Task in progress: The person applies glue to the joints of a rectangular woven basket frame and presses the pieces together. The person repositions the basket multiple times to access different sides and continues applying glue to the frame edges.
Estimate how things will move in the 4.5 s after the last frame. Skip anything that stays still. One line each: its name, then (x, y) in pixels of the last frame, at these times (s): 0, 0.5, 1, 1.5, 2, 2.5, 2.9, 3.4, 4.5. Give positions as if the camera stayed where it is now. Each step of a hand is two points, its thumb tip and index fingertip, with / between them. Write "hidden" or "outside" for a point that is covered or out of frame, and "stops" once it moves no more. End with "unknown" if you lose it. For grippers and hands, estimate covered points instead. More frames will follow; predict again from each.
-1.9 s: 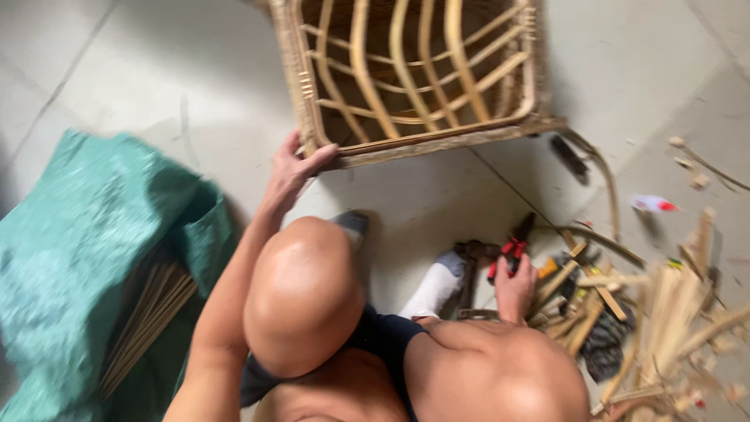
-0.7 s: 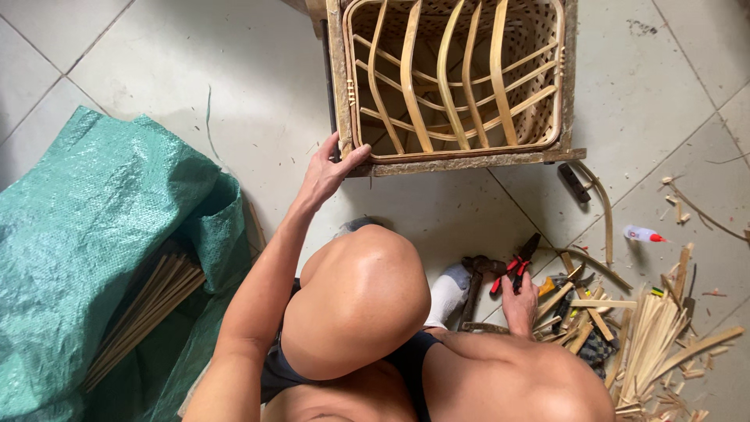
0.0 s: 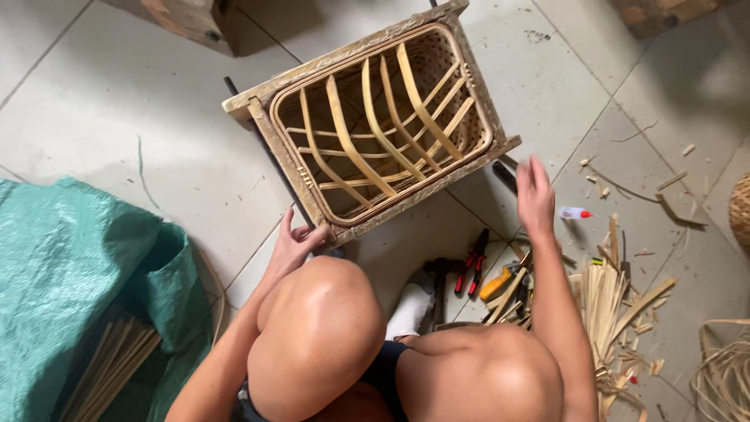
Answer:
woven basket in wooden mold with crossed bamboo ribs: (377, 127) (375, 147) (316, 153) (285, 139) (122, 123) (65, 99) outside (60, 94) (106, 86)
left hand: (322, 227)/(289, 210) (258, 214)/(276, 228) (147, 185)/(188, 196) (66, 208)/(126, 203) outside (84, 218)/(52, 200) (86, 230)/(61, 225) (156, 202)/(93, 223) (318, 245)/(302, 229)
right hand: (521, 170)/(534, 157) (470, 160)/(477, 162) (406, 226)/(419, 215) (379, 187)/(393, 191) (221, 211)/(229, 196) (175, 198)/(195, 191) (109, 187)/(132, 202) (175, 190)/(188, 165) (355, 237)/(371, 223)

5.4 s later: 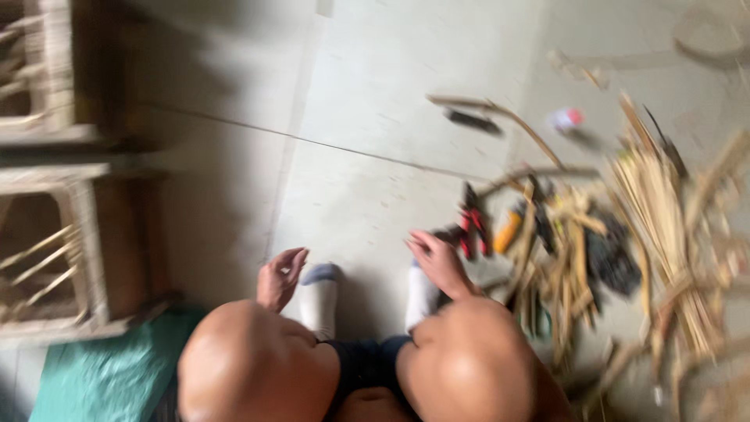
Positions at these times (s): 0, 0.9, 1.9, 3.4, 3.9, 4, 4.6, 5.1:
black-handled knife: (471, 120) (429, 176) hidden hidden hidden hidden hidden hidden
curved bamboo strip: (504, 114) (482, 166) (490, 241) (503, 171) stops
left hand: (304, 254)/(302, 251) (319, 249)/(317, 242) (344, 186)/(349, 186) (163, 60)/(164, 53) unknown
right hand: (411, 246)/(414, 234) (447, 173)/(444, 160) (486, 248)/(493, 230) (343, 169)/(341, 147) (318, 134)/(320, 111) (320, 135)/(321, 114) (321, 133)/(323, 110) (314, 137)/(318, 113)

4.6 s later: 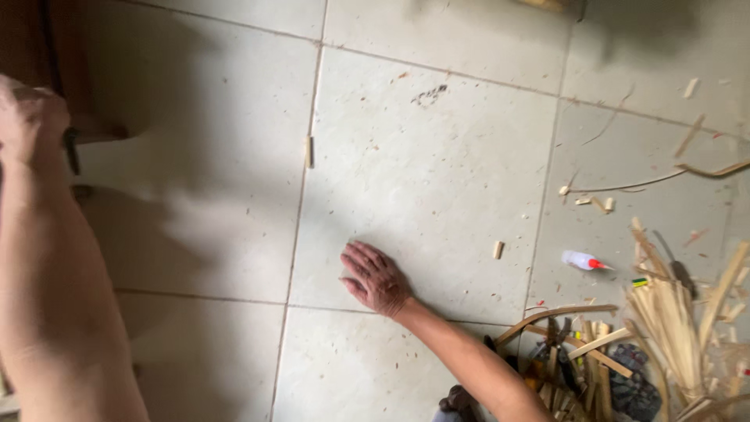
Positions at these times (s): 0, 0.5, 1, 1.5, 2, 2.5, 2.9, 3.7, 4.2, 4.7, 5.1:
woven basket in wooden mold with wide bamboo ribs: (35, 53) (21, 88) (149, 158) (197, 206) (209, 225) (232, 184) (216, 193) (220, 195) (243, 184) (248, 178) (235, 186)
left hand: (63, 86)/(5, 68) (125, 170)/(57, 125) (245, 274)/(205, 231) (254, 297)/(212, 263) (260, 264)/(214, 255) (270, 263)/(231, 261) (264, 262)/(217, 256) (256, 260)/(214, 254) (263, 255)/(219, 245) (267, 251)/(222, 241) (260, 253)/(218, 244)
right hand: (344, 281)/(343, 255) (336, 284)/(336, 255) (353, 270)/(359, 242) (371, 196)/(381, 168) (351, 229)/(343, 192) (324, 231)/(309, 193) (324, 246)/(303, 211) (327, 264)/(307, 231) (332, 262)/(318, 230) stops

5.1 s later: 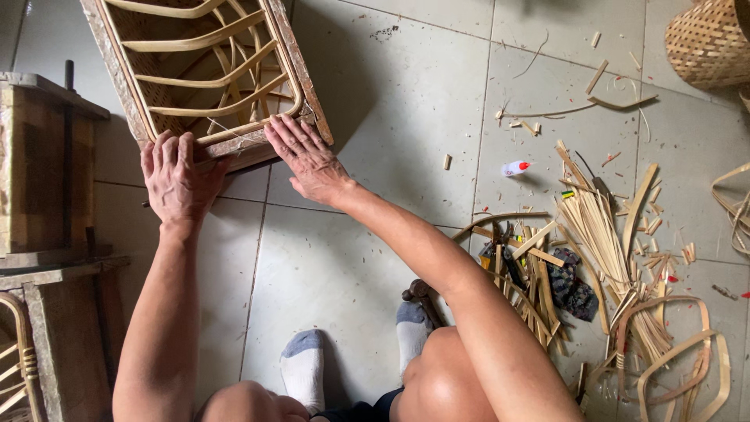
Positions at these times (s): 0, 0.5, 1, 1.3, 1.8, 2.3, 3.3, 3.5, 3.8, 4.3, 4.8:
woven basket in wooden mold with wide bamboo ribs: (202, 59) (206, 85) (219, 77) (214, 79) (214, 74) (211, 70) (227, 79) (238, 71) (274, 61) (274, 61) hidden
woven basket in yellowish wooden mold with thin arched ribs: hidden hidden hidden hidden hidden hidden (486, 99) (484, 107) (479, 114) (495, 112) (485, 113)
small white glue bottle with red cap: (514, 169) (514, 169) (514, 169) (514, 169) (514, 169) (514, 169) (514, 169) (514, 169) (514, 169) (514, 169) (544, 172)
left hand: (229, 161)/(193, 140) (228, 161)/(186, 136) (233, 160)/(198, 138) (229, 163)/(197, 140) (235, 161)/(196, 135) (229, 159)/(193, 137) (181, 84)/(169, 62) (207, 87)/(186, 55) (365, 116)/(353, 75) (500, 125)/(489, 96) (509, 158)/(475, 148)
right hand: (290, 177)/(269, 129) (290, 178)/(267, 129) (293, 179)/(274, 128) (291, 179)/(273, 128) (294, 177)/(276, 128) (290, 175)/(271, 125) (489, 124)/(518, 87) (491, 107)/(523, 78) (464, 118)/(480, 107) (455, 182)/(468, 169) (536, 175)/(550, 170)

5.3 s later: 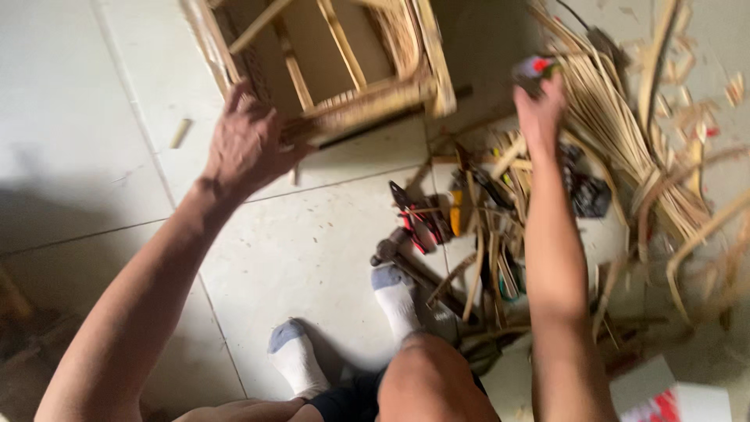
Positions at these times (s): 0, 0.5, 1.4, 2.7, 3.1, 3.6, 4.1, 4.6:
woven basket in yellowish wooden mold with thin arched ribs: (322, 53) (271, 128) (241, 181) (237, 220) (228, 222) (247, 203) (235, 198) (239, 199)
dark metal hammer: (412, 267) (412, 267) (397, 257) (341, 268) (315, 280) (232, 318) (157, 300) (87, 249)
small white glue bottle with red cap: (533, 68) (491, 61) stops
left hand: (312, 148)/(297, 121) (262, 226)/(244, 205) (266, 264)/(236, 246) (249, 312)/(253, 284) (239, 306)/(209, 295) (211, 301)/(211, 277) (195, 309)/(209, 280) (207, 286)/(201, 267)
right hand: (513, 82)/(534, 70) (371, 191)/(384, 171) (401, 266)/(410, 251) (367, 279)/(360, 261) (337, 288)/(332, 271) (272, 315)/(246, 292) (206, 291)/(180, 272) (137, 246)/(130, 228)

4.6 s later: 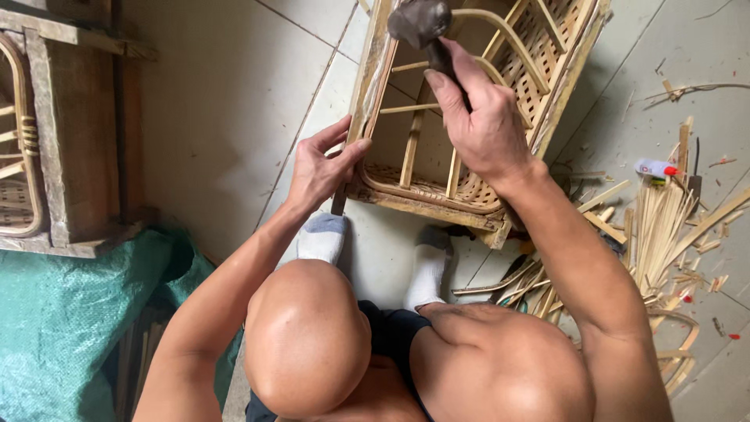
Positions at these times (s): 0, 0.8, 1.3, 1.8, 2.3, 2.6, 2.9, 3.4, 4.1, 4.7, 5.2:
woven basket in yellowish wooden mold with thin arched ribs: (469, 105) (478, 84) (478, 83) (475, 74) (473, 77) (476, 73) (465, 73) (471, 78) (478, 78) (474, 82) (468, 102)
dark metal hammer: (434, 45) outside outside outside outside outside outside outside (608, 92) (622, 64) (544, 219)
left hand: (362, 147)/(350, 121) (384, 90)/(368, 63) (389, 83)/(375, 54) (384, 80)/(371, 50) (384, 78)/(373, 52) (383, 76)/(371, 52) (383, 71)/(371, 54) (390, 72)/(381, 65) (400, 63)/(388, 59) (397, 65)/(382, 49) (387, 200)/(428, 182)
right hand: (434, 78)/(424, 50) outside (502, 16)/outside outside outside outside outside outside (604, 121)/(596, 104) (617, 90)/(602, 92) (536, 238)/(535, 227)

